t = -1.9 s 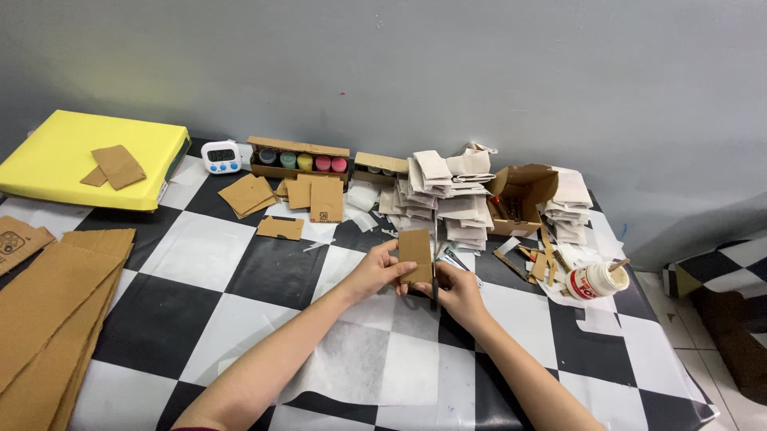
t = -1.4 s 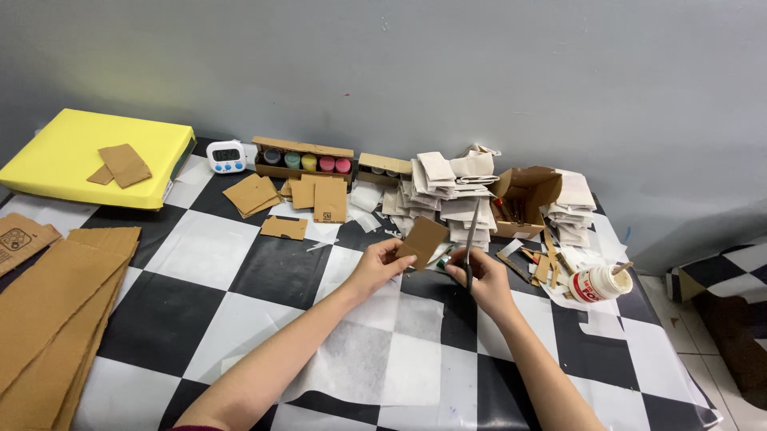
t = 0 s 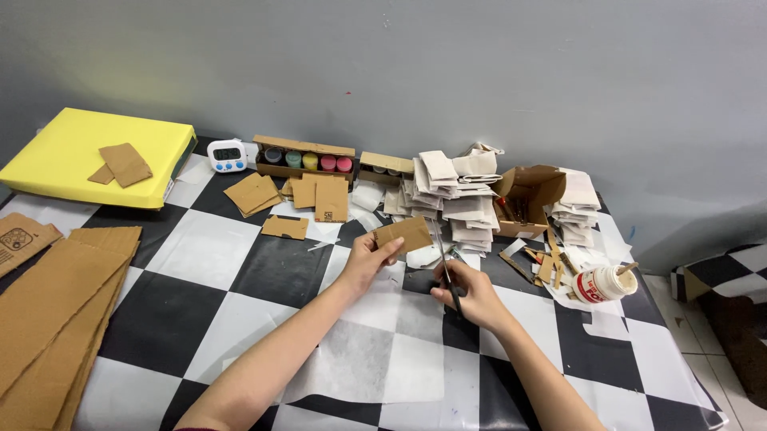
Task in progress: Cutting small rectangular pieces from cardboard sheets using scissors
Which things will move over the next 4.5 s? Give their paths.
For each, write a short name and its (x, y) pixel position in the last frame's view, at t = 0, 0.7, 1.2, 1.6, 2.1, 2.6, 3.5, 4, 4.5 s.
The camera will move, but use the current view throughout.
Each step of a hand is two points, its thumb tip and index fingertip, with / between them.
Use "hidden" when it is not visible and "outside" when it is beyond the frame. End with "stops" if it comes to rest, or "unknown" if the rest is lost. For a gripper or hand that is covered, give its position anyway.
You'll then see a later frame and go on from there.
black-handled scissors: (448, 280) (444, 282) (443, 281) (443, 283) (444, 282) (442, 280) (460, 260) (461, 259) (473, 253)
small rectangular cardboard piece: (403, 236) (405, 241) (404, 240) (407, 245) (411, 251) (412, 250) (424, 264) (426, 267) (422, 259)
left hand: (404, 239)/(401, 238) (407, 243)/(404, 242) (406, 244)/(405, 241) (409, 249)/(409, 244) (413, 256)/(412, 250) (414, 254)/(413, 250) (423, 266)/(421, 269) (421, 272)/(422, 254) (421, 272)/(416, 245)
right hand: (431, 293)/(436, 276) (428, 299)/(431, 286) (428, 297)/(433, 286) (425, 299)/(433, 287) (427, 294)/(434, 288) (424, 289)/(434, 286) (443, 272)/(445, 274) (441, 276)/(449, 277) (445, 274)/(461, 247)

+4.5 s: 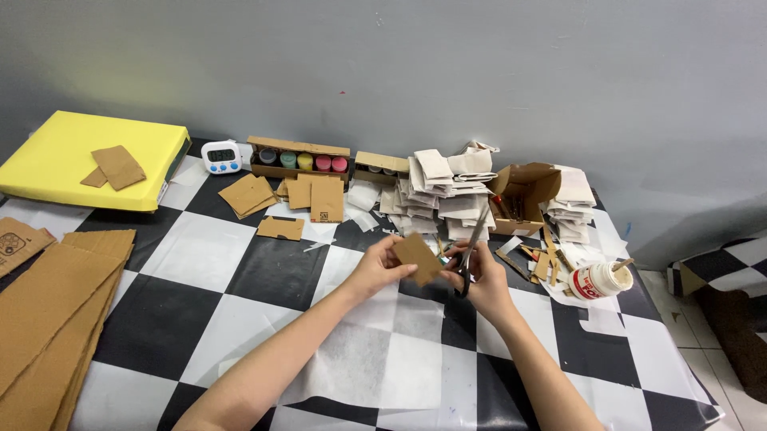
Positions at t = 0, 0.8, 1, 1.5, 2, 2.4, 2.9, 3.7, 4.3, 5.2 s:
black-handled scissors: (469, 253) (440, 283) (441, 284) (439, 281) (441, 282) (440, 283) (438, 283) (444, 277) (455, 279) (464, 315)
small rectangular cardboard piece: (418, 259) (399, 241) (400, 241) (399, 240) (404, 245) (408, 251) (408, 250) (405, 246) (395, 237) (401, 242)
left hand: (417, 271)/(413, 245) (404, 247)/(396, 236) (404, 247)/(397, 236) (405, 247)/(398, 236) (409, 254)/(402, 239) (412, 259)/(405, 241) (412, 258)/(406, 239) (409, 253)/(403, 235) (396, 237)/(392, 234) (401, 240)/(401, 241)
right hand: (441, 274)/(457, 247) (421, 297)/(435, 291) (420, 296)/(433, 291) (423, 291)/(436, 291) (421, 291)/(434, 289) (421, 293)/(433, 287) (418, 289)/(431, 286) (424, 278)/(435, 277) (445, 301)/(455, 277) (476, 338)/(463, 296)

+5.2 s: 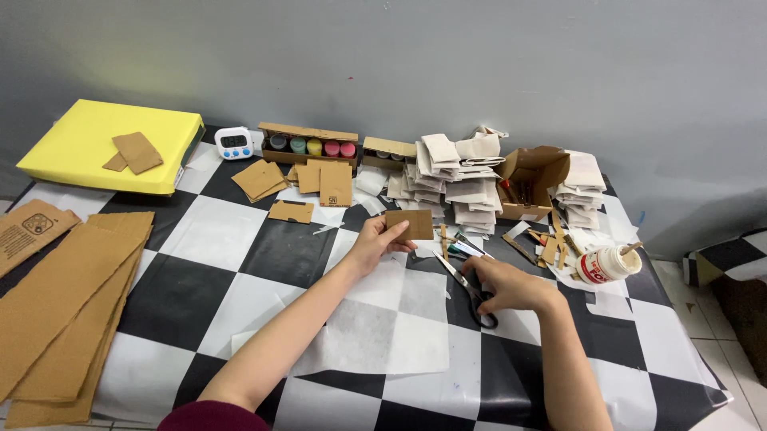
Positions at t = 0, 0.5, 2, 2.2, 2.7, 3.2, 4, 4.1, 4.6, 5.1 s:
black-handled scissors: (470, 293) (468, 264) (468, 264) (468, 264) (468, 264) hidden hidden hidden hidden hidden
small rectangular cardboard piece: (409, 225) (407, 211) (432, 274) (421, 281) (418, 269) (426, 265) (420, 267) stops
translucent white sheet: (366, 321) (362, 314) (343, 287) (347, 293) (354, 300) (357, 300) (370, 303) stops
left hand: (408, 223)/(409, 223) (403, 210)/(404, 213) (394, 270)/(390, 243) (392, 276)/(380, 251) (392, 275)/(392, 251) (400, 269)/(402, 250) (406, 262)/(408, 248) (407, 264)/(406, 252) (403, 262)/(401, 248) (403, 264)/(400, 249)
right hand: (482, 317)/(470, 277) (401, 331)/(386, 280) (446, 267)/(432, 259) (432, 272)/(419, 265) (430, 262)/(422, 254) (432, 262)/(426, 252) (426, 263)/(422, 252) (425, 263)/(423, 245) (431, 262)/(434, 249) (428, 264)/(433, 249)

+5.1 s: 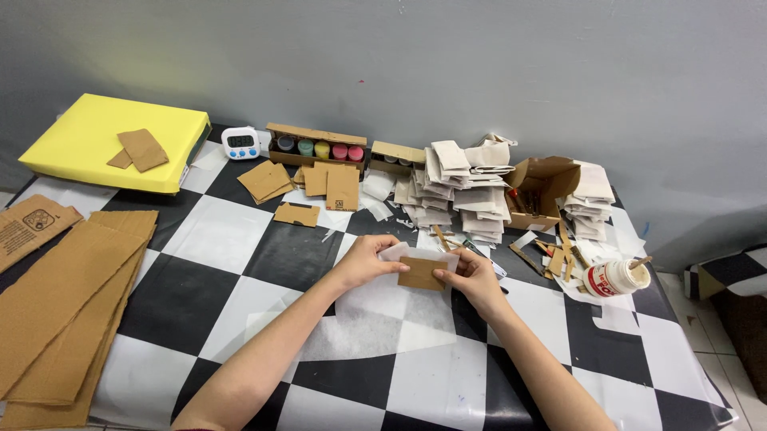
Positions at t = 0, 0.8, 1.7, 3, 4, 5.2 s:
right hand: (433, 274)/(438, 259) (432, 271)/(438, 260) (433, 267)/(439, 264) (494, 304)/(491, 283) (442, 274)/(441, 268) (441, 269)/(440, 262)

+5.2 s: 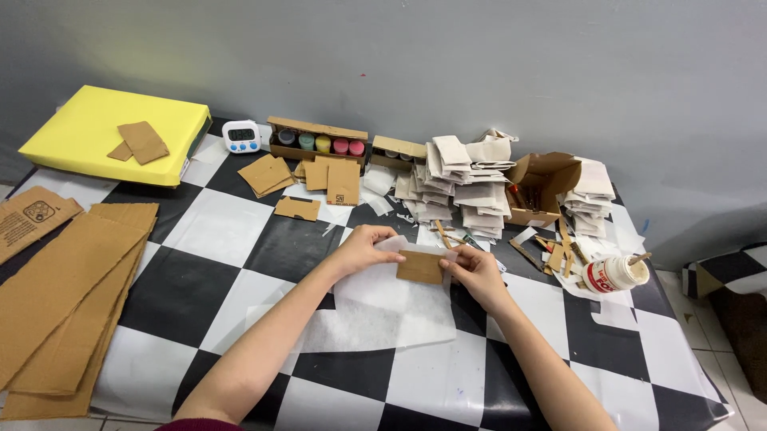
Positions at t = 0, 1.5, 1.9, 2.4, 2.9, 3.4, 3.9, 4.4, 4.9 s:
black-handled scissors: hidden (479, 284) (477, 276) (487, 236) (467, 239) (466, 242) (468, 240) (471, 262) (475, 261)
right hand: (440, 264)/(439, 257) (490, 288)/(487, 277) (494, 300)/(488, 276) (481, 257)/(475, 233) (462, 257)/(458, 234) (459, 256)/(456, 236) (463, 251)/(462, 234) (478, 276)/(470, 256) (477, 276)/(474, 254)

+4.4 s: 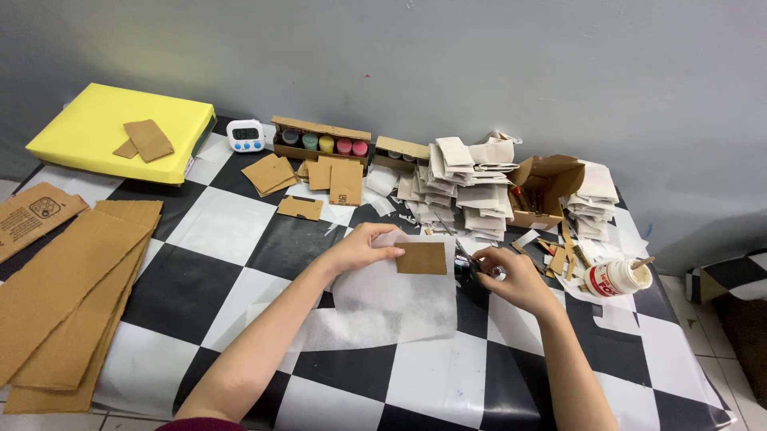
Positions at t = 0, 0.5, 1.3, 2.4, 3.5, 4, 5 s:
black-handled scissors: (473, 263) (478, 263) hidden hidden hidden (464, 277) (516, 256)
right hand: (480, 277)/(473, 257) (479, 278)/(477, 256) (442, 264)/(441, 263) (443, 266)/(442, 262) (440, 269)/(439, 260) (480, 289)/(483, 265) (522, 264)/(510, 249)

